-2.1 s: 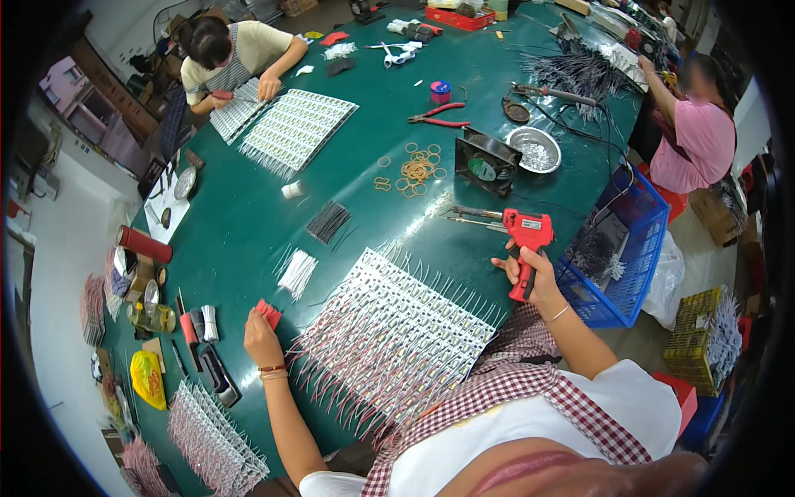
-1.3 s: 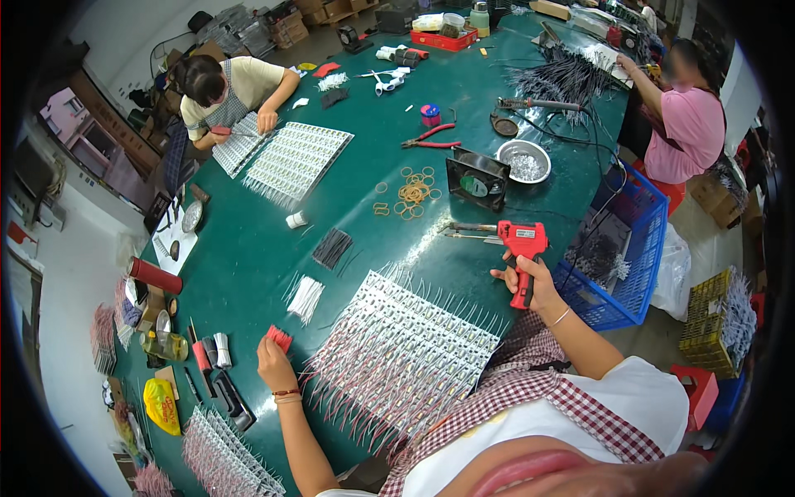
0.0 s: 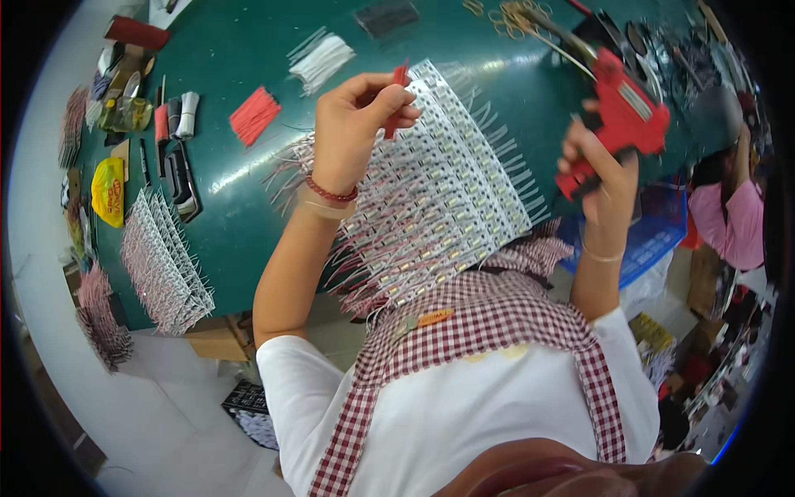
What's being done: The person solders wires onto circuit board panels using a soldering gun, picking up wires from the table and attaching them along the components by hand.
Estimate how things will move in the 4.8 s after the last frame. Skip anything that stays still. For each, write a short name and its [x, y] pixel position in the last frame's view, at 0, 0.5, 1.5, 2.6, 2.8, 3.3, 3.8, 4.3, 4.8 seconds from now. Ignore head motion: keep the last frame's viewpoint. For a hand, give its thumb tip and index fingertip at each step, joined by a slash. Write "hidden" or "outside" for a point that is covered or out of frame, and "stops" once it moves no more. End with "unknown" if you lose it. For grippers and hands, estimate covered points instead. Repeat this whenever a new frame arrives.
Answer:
red soldering gun: [625, 109] [507, 66] [487, 107] [540, 126] [598, 125] [517, 103] [507, 113] [515, 113] [509, 116]
small bunch of red wires: [396, 99] [464, 124] [458, 143] [460, 164] [373, 118] [387, 89] [395, 97] stops
left hand: [398, 86]/[402, 87] [466, 127]/[467, 130] [456, 147]/[453, 147] [444, 160]/[448, 161] [371, 116]/[372, 119] [366, 93]/[384, 83] [373, 102]/[392, 93] stops
right hand: [587, 131]/[585, 103] [479, 101]/[482, 98] [475, 143]/[484, 112] [511, 172]/[506, 161] [578, 146]/[562, 128] [497, 131]/[504, 138] [484, 146]/[494, 143] [490, 144]/[499, 143] [484, 148]/[494, 151]

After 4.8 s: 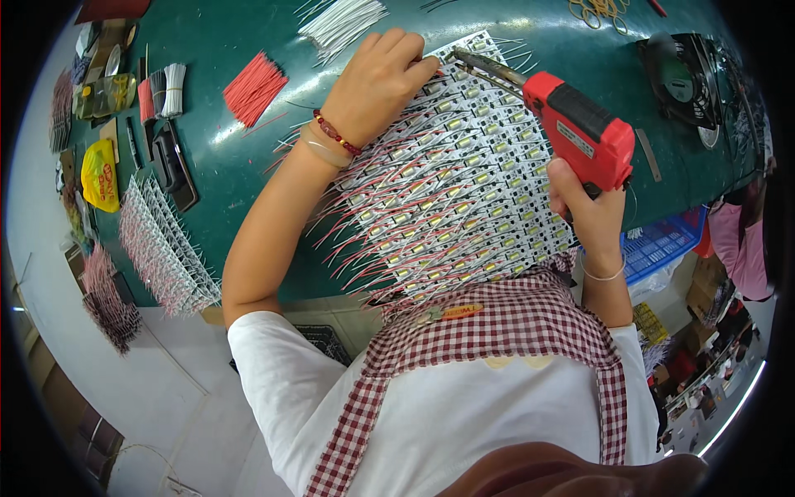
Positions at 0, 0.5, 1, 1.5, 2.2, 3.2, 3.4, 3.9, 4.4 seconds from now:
red soldering gun: [579, 129] [595, 128] [569, 123] [591, 133] [576, 150] [608, 158] [610, 165] [588, 174] [593, 172]
small bunch of red wires: [439, 71] [434, 74] [436, 73] [437, 73] [449, 86] [449, 88] [448, 85] [459, 104] [457, 105]
left hand: [409, 74]/[434, 67] [413, 74]/[432, 65] [415, 74]/[431, 64] [416, 74]/[432, 64] [430, 93]/[445, 83] [432, 93]/[443, 82] [427, 92]/[442, 78] [435, 112]/[454, 98] [437, 111]/[453, 99]
right hand: [545, 163]/[552, 164] [559, 160]/[565, 161] [539, 161]/[545, 159] [557, 164]/[563, 163] [546, 183]/[551, 180] [574, 184]/[577, 195] [576, 192]/[578, 201] [559, 204]/[561, 198] [559, 203]/[563, 194]

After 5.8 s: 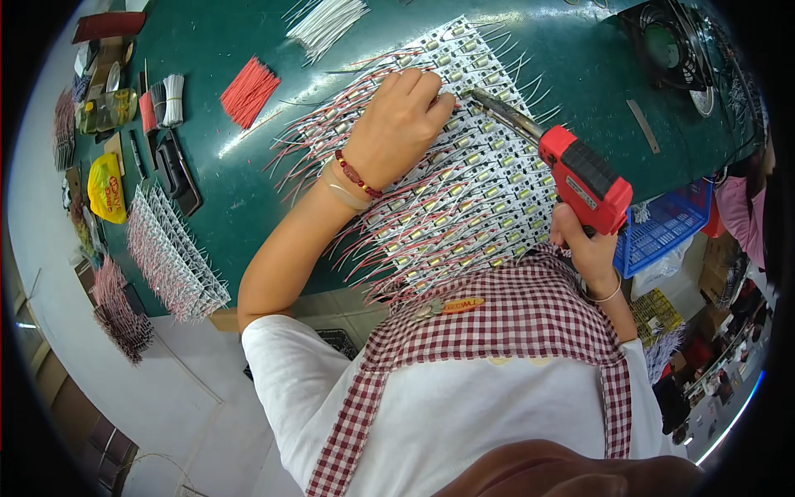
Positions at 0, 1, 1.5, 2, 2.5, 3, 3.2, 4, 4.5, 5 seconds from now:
red soldering gun: [585, 178] [598, 179] [620, 187] [599, 195] [589, 198] [578, 205] [585, 201] [608, 185] hidden [577, 176]
small bunch of red wires: [455, 107] [457, 107] [450, 109] [538, 215] [536, 218] [538, 218] [540, 215] [523, 215] [503, 200] [527, 207]
left hand: [435, 115]/[450, 100] [439, 116]/[451, 103] [433, 112]/[448, 105] [535, 221]/[529, 217] [528, 221]/[525, 217] [522, 224]/[527, 217] [524, 221]/[533, 214] [516, 217]/[525, 215] [493, 203]/[501, 200] [508, 204]/[511, 195]
right hand: [559, 203]/[556, 200] [560, 210]/[566, 198] [585, 212]/[581, 182] [544, 219]/[554, 204] [541, 227]/[546, 210] [543, 225]/[557, 193] [545, 222]/[559, 190] [582, 217]/[586, 191] unknown

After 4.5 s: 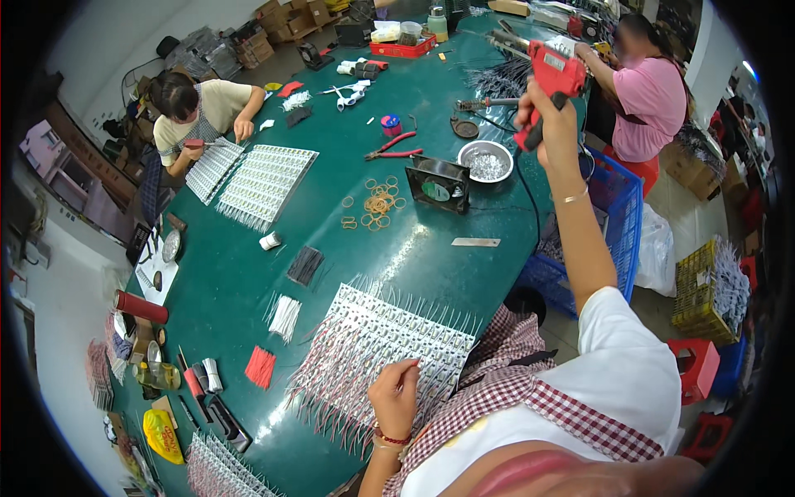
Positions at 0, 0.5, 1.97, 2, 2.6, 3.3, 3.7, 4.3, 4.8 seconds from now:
red soldering gun: [555, 71] [429, 319] [426, 340] [425, 340] [431, 342] [428, 338] [429, 331] [432, 345] [435, 343]
small bunch of red wires: [415, 363] [426, 355] [429, 360] stops
left hand: [411, 368]/[413, 363] [422, 363]/[422, 357] [430, 363]/[426, 364] stops
right hand: [527, 92]/[523, 94] [431, 355]/[427, 330] [436, 361]/[423, 336] [435, 360]/[423, 335] [440, 360]/[425, 335] [435, 364]/[426, 343] [432, 362]/[433, 353] [436, 368]/[426, 337] [440, 369]/[428, 338]

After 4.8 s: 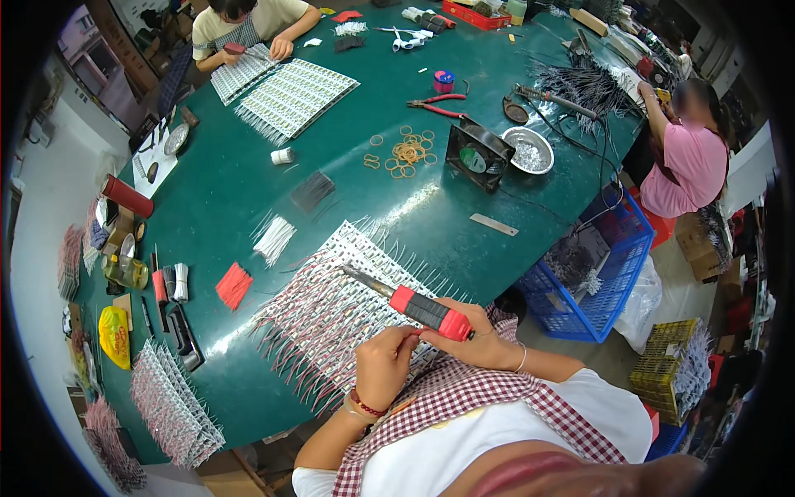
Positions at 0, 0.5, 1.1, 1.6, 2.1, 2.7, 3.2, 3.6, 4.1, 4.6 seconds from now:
red soldering gun: [430, 313] [483, 290] [485, 300] [475, 309] [460, 300] [466, 296] [466, 290] [468, 290] [621, 239] [672, 187]
small bunch of red wires: [419, 332] [388, 317] [366, 296] [370, 293] [365, 288] [364, 288] [365, 288] [364, 289] [367, 302] [369, 300]
left hand: [414, 338]/[413, 331] [377, 324]/[382, 318] [358, 301]/[363, 292] [358, 302]/[367, 290] [354, 296]/[361, 284] [355, 296]/[362, 284] [354, 296]/[360, 284] [355, 296]/[359, 284] [357, 309]/[364, 300] [350, 317]/[355, 311]
right hand: [425, 342]/[424, 306] [460, 322]/[458, 301] [469, 327]/[467, 316] [458, 338]/[462, 325] [443, 330]/[449, 318] [449, 329]/[453, 317] [448, 323]/[454, 313] [455, 317]/[452, 305] [603, 251]/[595, 237] [658, 179]/[654, 179]

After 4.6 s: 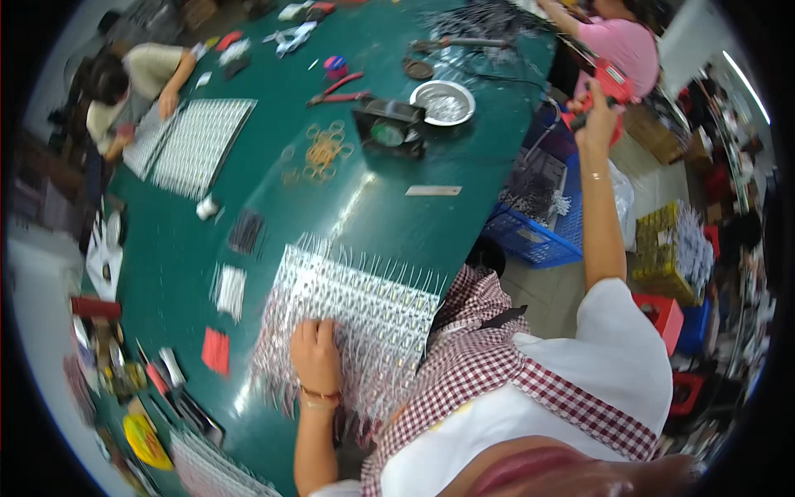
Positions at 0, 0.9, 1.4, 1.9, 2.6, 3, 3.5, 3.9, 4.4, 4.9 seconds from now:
red soldering gun: [609, 84] [443, 272] [449, 275] [448, 276] [455, 271] [468, 281] [472, 279] [479, 280] [482, 291] [484, 290]
small bunch of red wires: [338, 308] [341, 304] [344, 302] [343, 302] [339, 300] [353, 306] [355, 308] [363, 309] stops
left hand: [328, 331]/[330, 324] [331, 315]/[337, 299] [338, 309]/[338, 299] [337, 310]/[337, 300] [335, 311]/[336, 298] [344, 320]/[350, 304] [346, 319]/[350, 307] [354, 323]/[359, 307] stops
right hand: [591, 80]/[586, 82] [440, 305]/[441, 301] [445, 301]/[448, 300] [445, 307]/[443, 298] [450, 302]/[437, 285] [462, 314]/[453, 303] [465, 315]/[458, 310] [472, 314]/[465, 309] [474, 319]/[471, 315] [475, 323]/[472, 316]

